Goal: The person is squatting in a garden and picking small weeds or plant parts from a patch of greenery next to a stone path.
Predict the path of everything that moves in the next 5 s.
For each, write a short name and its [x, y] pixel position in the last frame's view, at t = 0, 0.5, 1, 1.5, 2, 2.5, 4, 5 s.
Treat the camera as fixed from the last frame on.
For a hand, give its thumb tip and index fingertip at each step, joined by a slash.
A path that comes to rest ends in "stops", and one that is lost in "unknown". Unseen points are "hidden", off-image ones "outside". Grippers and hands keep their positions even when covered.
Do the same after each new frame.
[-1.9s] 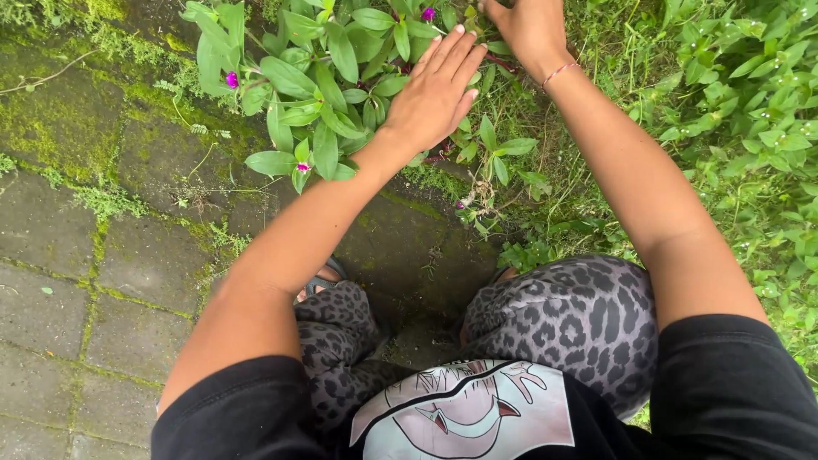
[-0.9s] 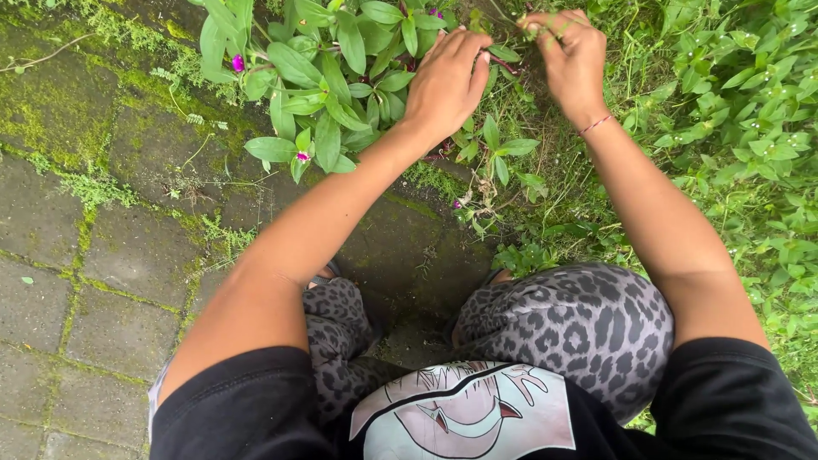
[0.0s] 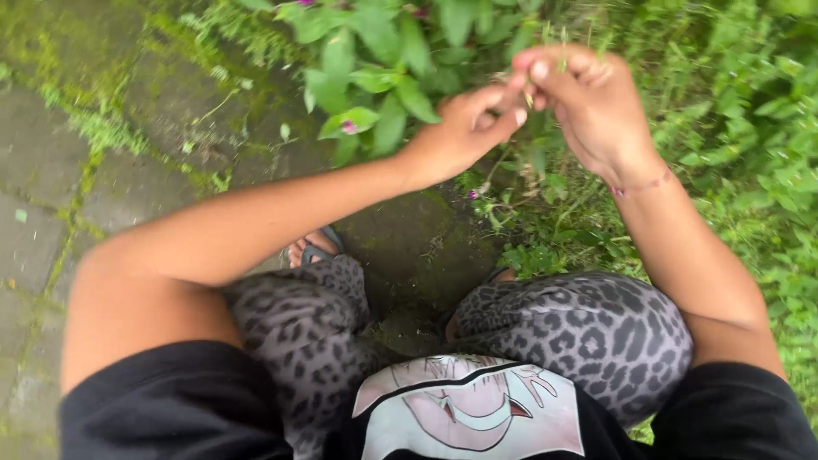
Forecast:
small leafy weed sprig: [537, 74] [346, 201] [232, 115] hidden hidden hidden hidden hidden
weed sprig with a narrow green leaf: hidden hidden hidden hidden hidden [620, 38] [563, 43] [332, 210]
left hand: [519, 116]/[531, 122] [322, 231]/[332, 241] [246, 166]/[247, 158] [336, 219]/[334, 198] [405, 241]/[430, 232] [533, 62]/[548, 57] [542, 36]/[544, 39] [326, 201]/[332, 194]
right hand: [530, 70]/[518, 65] [369, 205]/[340, 193] [296, 170]/[303, 185] [323, 193]/[312, 184] [468, 248]/[462, 255] [595, 25]/[609, 10] [548, 21]/[547, 34] [358, 200]/[359, 197]

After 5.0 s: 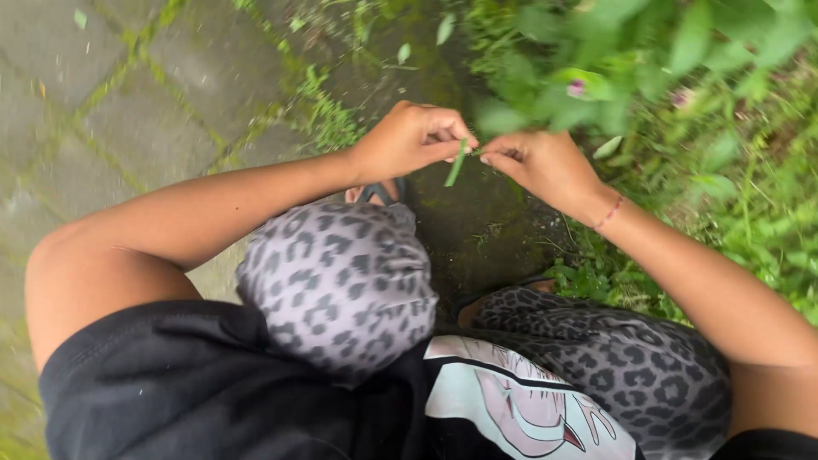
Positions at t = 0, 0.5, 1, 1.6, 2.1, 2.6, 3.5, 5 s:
weed sprig with a narrow green leaf: [460, 157] [352, 78] hidden hidden hidden hidden hidden hidden
left hand: [465, 146]/[473, 141] [376, 84]/[383, 88] [367, 82]/[383, 88] [481, 190]/[479, 196] [645, 244]/[646, 256] [606, 154]/[648, 164] [637, 166]/[625, 166] [662, 159]/[674, 151]
right hand: [490, 158]/[487, 155] [408, 101]/[405, 98] [411, 84]/[402, 60] [519, 209]/[512, 209] [761, 192]/[765, 160] [766, 193]/[761, 179] [698, 199]/[687, 190] [718, 224]/[693, 218]

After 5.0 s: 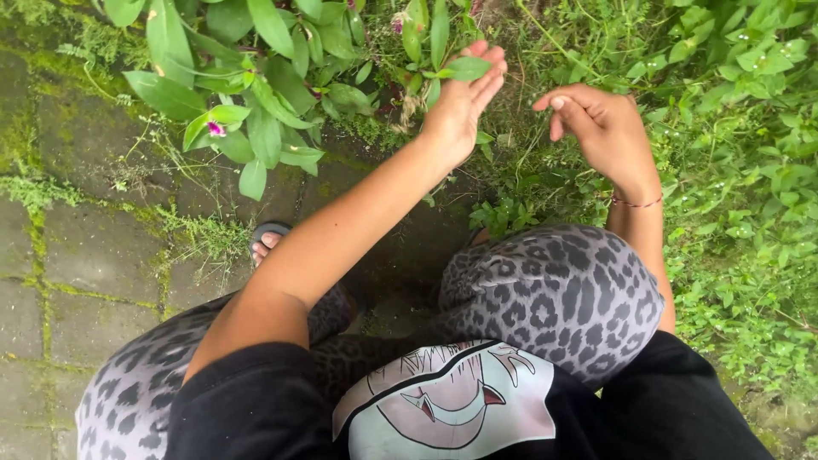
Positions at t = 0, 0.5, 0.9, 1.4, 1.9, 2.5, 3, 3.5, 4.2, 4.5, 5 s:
tiny thin weed stem: hidden hidden [467, 117] [460, 128] [454, 139] [322, 197] hidden hidden hidden hidden hidden
left hand: [482, 65]/[492, 47] [476, 84]/[484, 76] [460, 93]/[472, 114] [460, 100]/[473, 108] [461, 139]/[472, 141] [340, 227]/[343, 207] [195, 192]/[207, 174] [149, 161]/[145, 152] [312, 220]/[316, 220] [398, 223]/[404, 220] [493, 192]/[498, 195]
right hand: [557, 95]/[536, 103] [591, 114]/[569, 119] [483, 89]/[471, 91] [443, 78]/[441, 73] [451, 106]/[440, 114] [315, 202]/[318, 221] [208, 191]/[225, 209] [220, 170]/[218, 133] [350, 218]/[340, 207] [428, 154]/[423, 166] [649, 11]/[616, 22]

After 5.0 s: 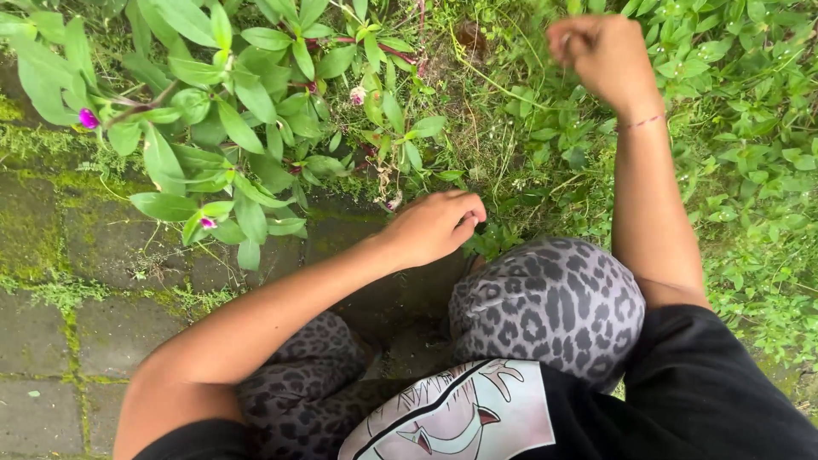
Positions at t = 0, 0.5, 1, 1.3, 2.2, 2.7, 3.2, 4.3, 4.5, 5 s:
long thin weed stem with a leafy tuft: hidden hidden hidden hidden hidden [532, 52] [536, 43] [362, 216] [308, 264] [159, 284]
left hand: [475, 220]/[482, 221] [488, 209]/[497, 210] [481, 217]/[491, 216] [484, 221]/[493, 219] [507, 139]/[514, 132] [521, 43]/[528, 35] [524, 48]/[518, 33] [367, 226]/[376, 228] [315, 263]/[314, 259] [182, 273]/[188, 265]
right hand: [578, 39]/[552, 53] [553, 46]/[533, 38] [575, 49]/[550, 49] [575, 61]/[557, 60] [571, 92]/[561, 103] [541, 113]/[527, 119] [538, 126]/[525, 133] [435, 219]/[418, 197] [347, 254]/[326, 233] [240, 256]/[242, 261]

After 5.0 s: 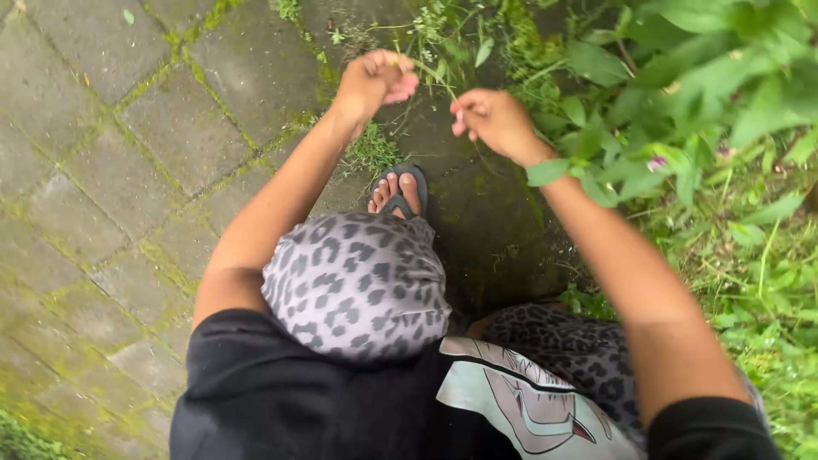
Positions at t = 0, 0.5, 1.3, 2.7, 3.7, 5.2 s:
long thin weed stem with a leafy tuft: [424, 69] [417, 38] hidden [427, 52] stops
left hand: [399, 67]/[412, 68] [388, 59]/[373, 25] [495, 187]/[499, 190] [706, 179]/[739, 139] [730, 172]/[745, 143] [804, 91]/outside
right hand: [459, 111]/[450, 114] [444, 79]/[444, 70] [567, 255]/[549, 229] [788, 86]/[788, 97] [811, 99]/[786, 120] [796, 94]/[793, 94]

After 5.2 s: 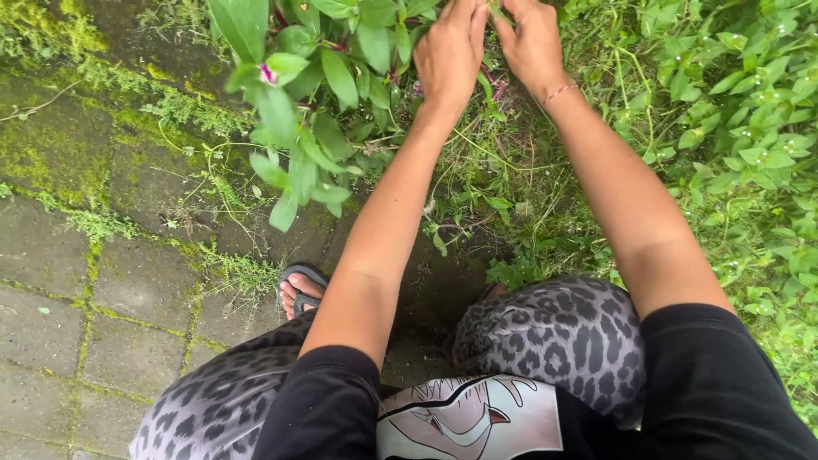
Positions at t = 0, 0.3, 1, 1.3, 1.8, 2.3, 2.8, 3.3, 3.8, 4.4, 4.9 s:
short wispy grass sprig: [493, 8] [452, 80] [348, 260] [281, 234] hidden hidden hidden hidden hidden hidden hidden
left hand: [482, 8]/outside [488, 1]/[484, 10] [325, 251]/[329, 244] [254, 232]/[261, 229] [232, 212]/[234, 198] [289, 231]/[304, 253] [442, 269]/[437, 273] [513, 243]/[512, 240] [523, 247]/[523, 247] [514, 247]/[514, 248] [506, 247]/[506, 250]

